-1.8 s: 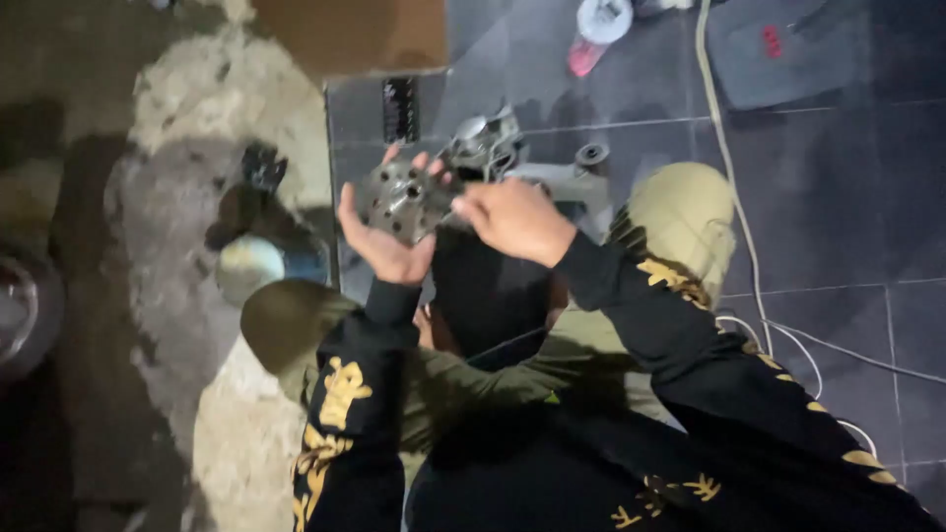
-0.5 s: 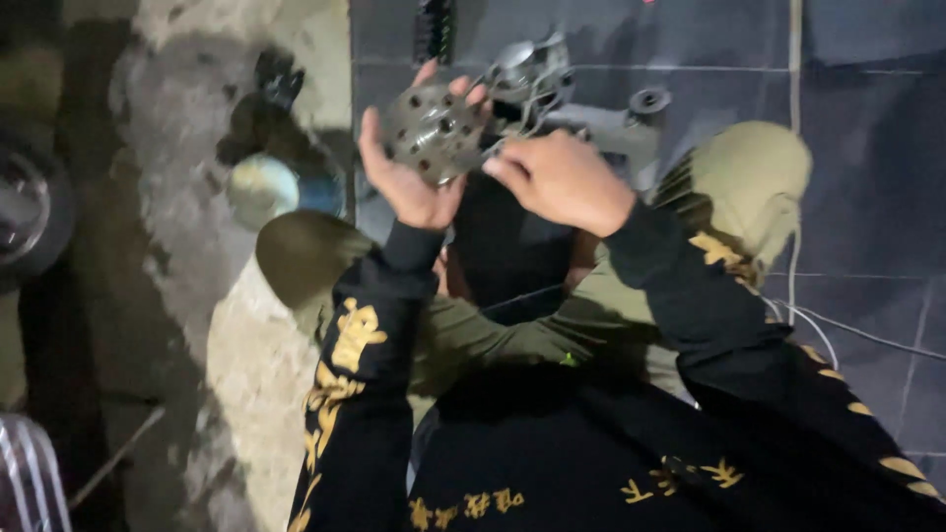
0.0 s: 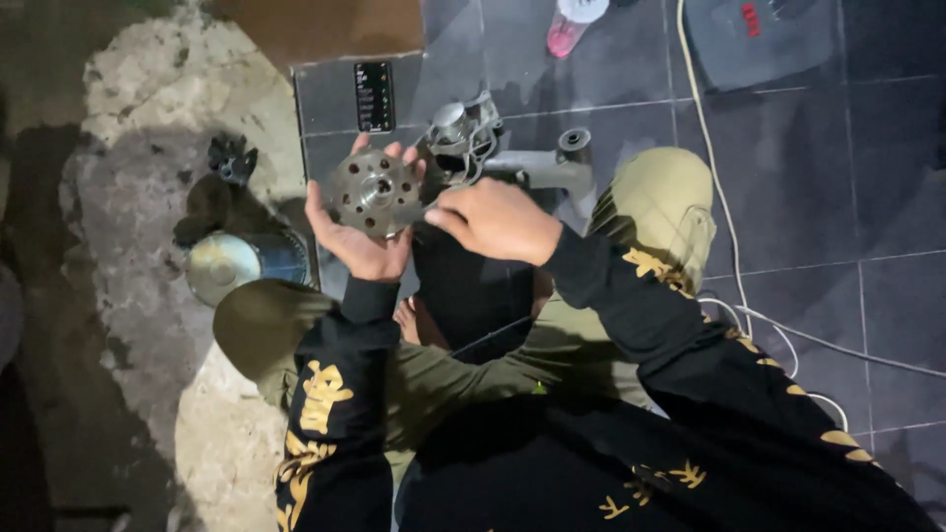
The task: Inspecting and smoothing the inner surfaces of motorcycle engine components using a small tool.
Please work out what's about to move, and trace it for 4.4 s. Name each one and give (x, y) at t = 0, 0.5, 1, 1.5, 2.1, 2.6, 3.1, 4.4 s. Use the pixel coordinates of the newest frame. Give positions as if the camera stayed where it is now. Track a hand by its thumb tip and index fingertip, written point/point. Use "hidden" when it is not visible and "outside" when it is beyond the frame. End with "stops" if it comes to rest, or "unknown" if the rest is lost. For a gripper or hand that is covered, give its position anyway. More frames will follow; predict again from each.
perforated metal gear disc with hub: (375, 192) (373, 193) (373, 195) (372, 190) (385, 197) (408, 182) (383, 175) (404, 208)
small dark-handled hand tool: (423, 213) (422, 211) (429, 200) (421, 201) (440, 194) (463, 193) (482, 200) (471, 175)
left hand: (308, 185)/(362, 135) (307, 183)/(362, 134) (313, 185)/(364, 148) (304, 182)/(357, 131) (318, 185)/(372, 132) (335, 172)/(401, 122) (307, 160)/(379, 107) (352, 189)/(414, 149)
right hand: (434, 217)/(452, 224) (432, 211)/(454, 220) (441, 211)/(450, 214) (434, 203)/(452, 215) (453, 184)/(472, 205) (473, 203)/(484, 204) (453, 202)/(466, 209) (452, 184)/(463, 189)

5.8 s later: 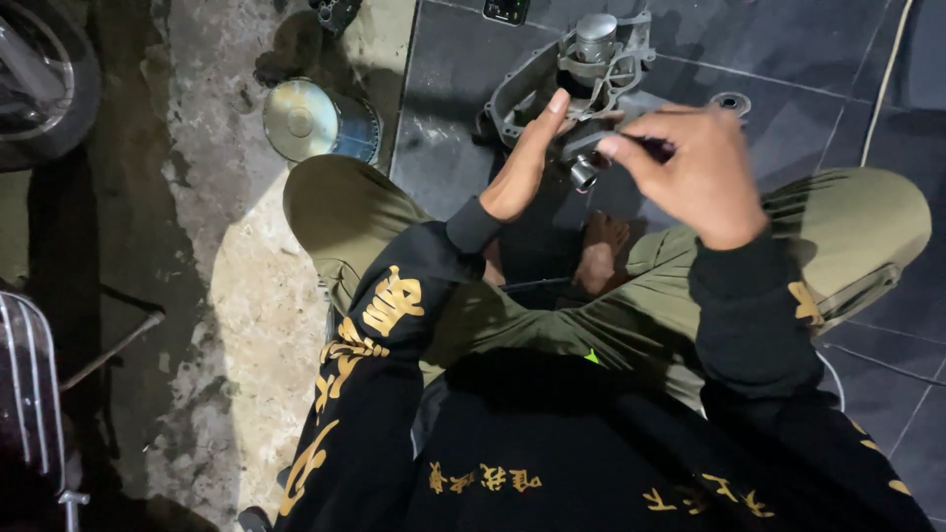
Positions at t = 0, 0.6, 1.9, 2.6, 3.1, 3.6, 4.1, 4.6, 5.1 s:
perforated metal gear disc with hub: (578, 149) (588, 148) (580, 164) (578, 171) (578, 163) (571, 163) (565, 154) stops
small dark-handled hand tool: (639, 143) (661, 127) (639, 139) (612, 169) (615, 160) (600, 158) (595, 156) (601, 150) (608, 149)
left hand: (566, 97)/(620, 95) (577, 109)/(611, 87) (563, 108)/(600, 94) (580, 124)/(586, 87) (610, 90)/(612, 139) (607, 97)/(596, 120) (596, 102)/(590, 135) (587, 97)/(585, 140) (584, 101)/(578, 137)
right hand: (601, 142)/(609, 139) (626, 125)/(634, 121) (603, 151)/(618, 134) (577, 187)/(593, 162) (579, 176)/(593, 167) (574, 175)/(585, 166) (567, 176)/(586, 165) (570, 168)/(598, 156) (569, 165)/(594, 150)

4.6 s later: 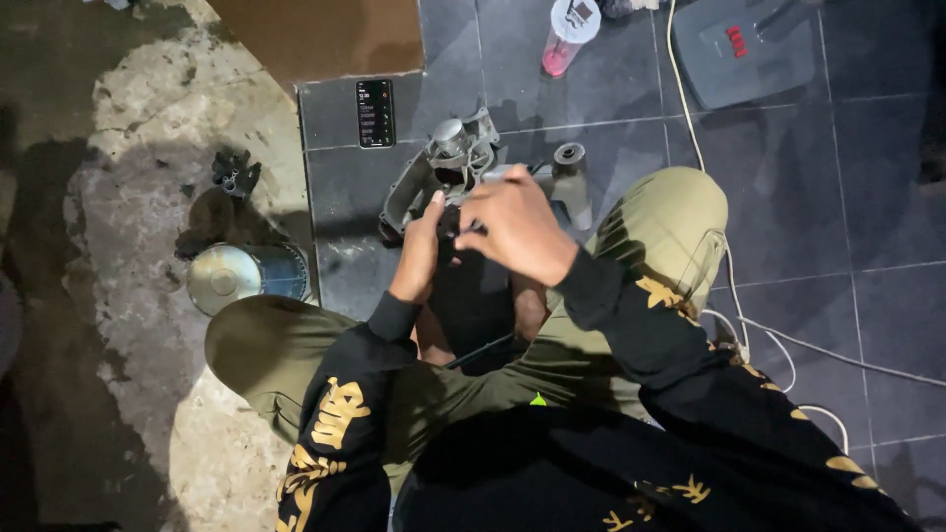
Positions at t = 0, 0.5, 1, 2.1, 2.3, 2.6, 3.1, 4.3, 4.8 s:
perforated metal gear disc with hub: (448, 236) (450, 238) (447, 238) (405, 221) (409, 222) (406, 216) (403, 209) stops
small dark-handled hand tool: (473, 228) (474, 227) (469, 238) (465, 233) (487, 215) (488, 208) (505, 175) (427, 197) (430, 216)
left hand: (447, 192)/(465, 223) (445, 196)/(459, 222) (441, 203)/(444, 234) (335, 214)/(403, 172) (338, 214)/(412, 176) (347, 214)/(411, 174) (334, 210)/(373, 172) (323, 207)/(380, 152) (338, 208)/(386, 150)
right hand: (455, 250)/(472, 233) (448, 249)/(464, 230) (455, 259)/(459, 240) (433, 251)/(452, 233) (448, 227)/(471, 211) (443, 219)/(475, 199) (478, 178)/(502, 172) (447, 229)/(433, 198) (443, 244)/(428, 213)

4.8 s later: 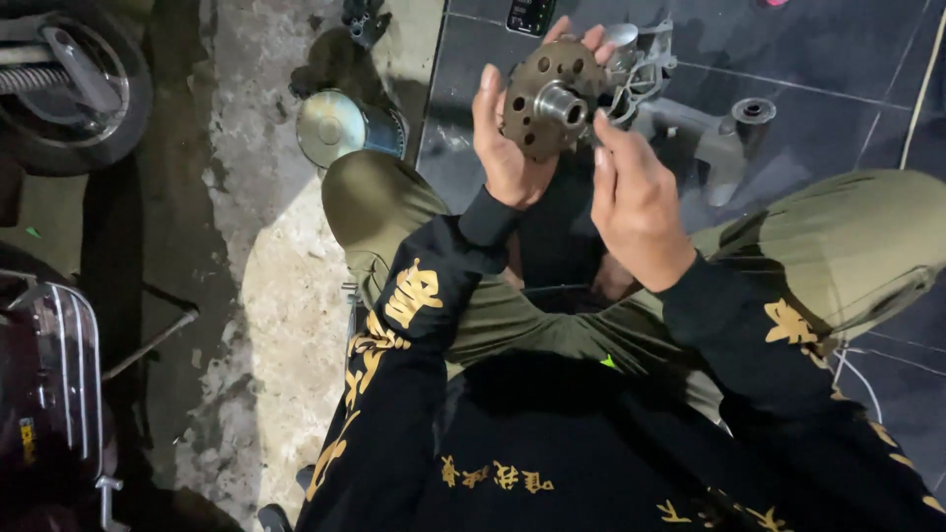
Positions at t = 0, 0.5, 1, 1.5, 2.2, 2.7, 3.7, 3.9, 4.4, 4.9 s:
perforated metal gear disc with hub: (553, 100) (559, 120) (567, 129) (561, 133) (552, 129) (558, 129) (560, 131) (554, 117) (554, 117) (559, 129)
small dark-handled hand tool: (597, 124) (609, 106) (614, 106) (609, 102) (590, 132) (597, 111) (603, 101) (596, 126) (599, 102) (599, 93)
left hand: (494, 80)/(565, 27) (509, 96)/(574, 53) (523, 107)/(575, 65) (510, 103)/(571, 69) (502, 104)/(565, 69) (509, 100)/(572, 70) (519, 99)/(575, 72) (506, 85)/(565, 55) (512, 80)/(568, 50) (527, 82)/(569, 72)
right hand: (597, 162)/(596, 120) (610, 150)/(600, 116) (621, 145)/(614, 109) (619, 154)/(615, 107) (589, 187)/(585, 135) (599, 166)/(597, 112) (603, 157)/(607, 99) (590, 186)/(593, 131) (594, 165)/(593, 107) (597, 153)/(601, 98)

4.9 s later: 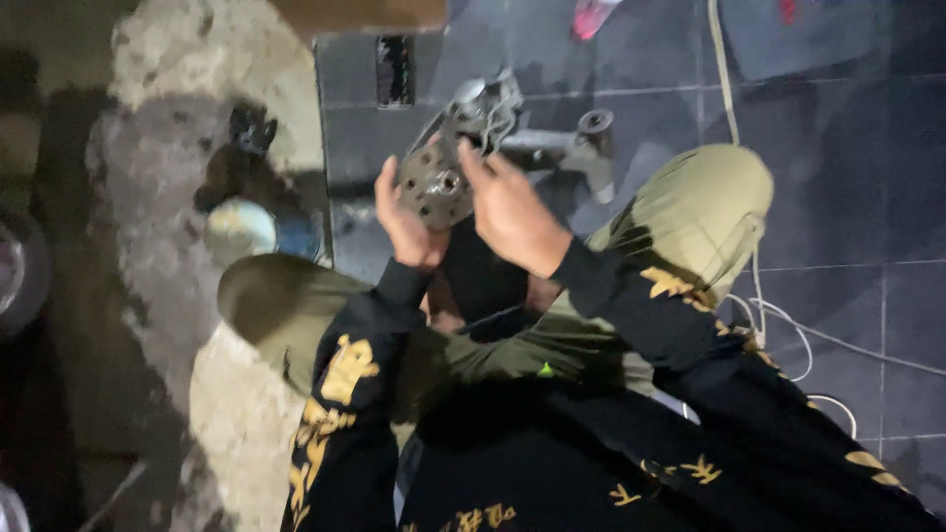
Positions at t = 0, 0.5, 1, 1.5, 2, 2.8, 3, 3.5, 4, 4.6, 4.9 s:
perforated metal gear disc with hub: (438, 183) (435, 186) (429, 184) (428, 185) (437, 187) (441, 191) (428, 193) (429, 191) (417, 185) (440, 197) (415, 185)
small dark-handled hand tool: (458, 146) (463, 163) (463, 174) (465, 176) (460, 154) (451, 148) (452, 158) (458, 157) (454, 166) (455, 161) (448, 153)
left hand: (393, 154)/(432, 135) (392, 164)/(432, 137) (386, 164)/(428, 131) (379, 172)/(430, 134) (392, 172)/(430, 138) (407, 181)/(413, 159) (399, 169)/(435, 146) (398, 166)/(437, 139) (373, 162)/(429, 134) (401, 190)/(400, 159) (369, 171)/(415, 135)
right hand: (474, 195)/(461, 150) (479, 211)/(463, 166) (475, 224)/(459, 179) (474, 227)/(461, 183) (474, 202)/(460, 162) (487, 178)/(458, 151) (492, 185)/(460, 161) (494, 184)/(463, 159) (488, 195)/(456, 169) (481, 193)/(461, 163) (473, 186)/(451, 160)

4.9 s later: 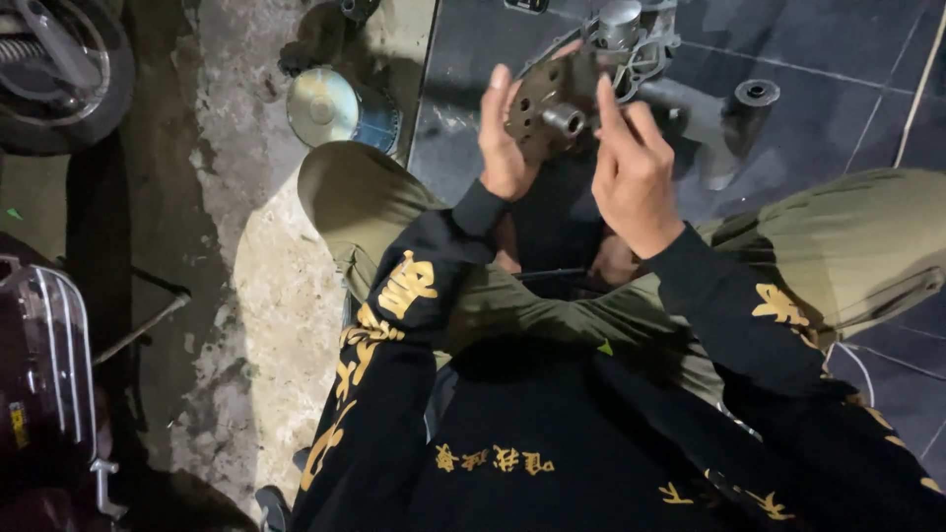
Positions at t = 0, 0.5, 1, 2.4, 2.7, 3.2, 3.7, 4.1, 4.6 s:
perforated metal gear disc with hub: (550, 109) (539, 98) (529, 104) (538, 102) (550, 109) (541, 100) (548, 101) (545, 111) (539, 105)
small dark-handled hand tool: (599, 81) (569, 139) (559, 186) (579, 217) (586, 204) (583, 215) (574, 218) (581, 214) (570, 218)
left hand: (504, 77)/(571, 47) (483, 85)/(542, 33) (478, 93)/(527, 41) (508, 111)/(532, 49) (518, 116)/(546, 54) (507, 113)/(535, 46) (510, 112)/(542, 44) (502, 127)/(539, 57) (502, 114)/(534, 52)
right hand: (607, 129)/(605, 90) (574, 169)/(569, 117) (551, 196)/(550, 145) (552, 174)/(559, 207) (566, 161)/(568, 190) (564, 184)/(550, 138) (555, 184)/(560, 217) (563, 175)/(571, 209) (556, 191)/(534, 168)

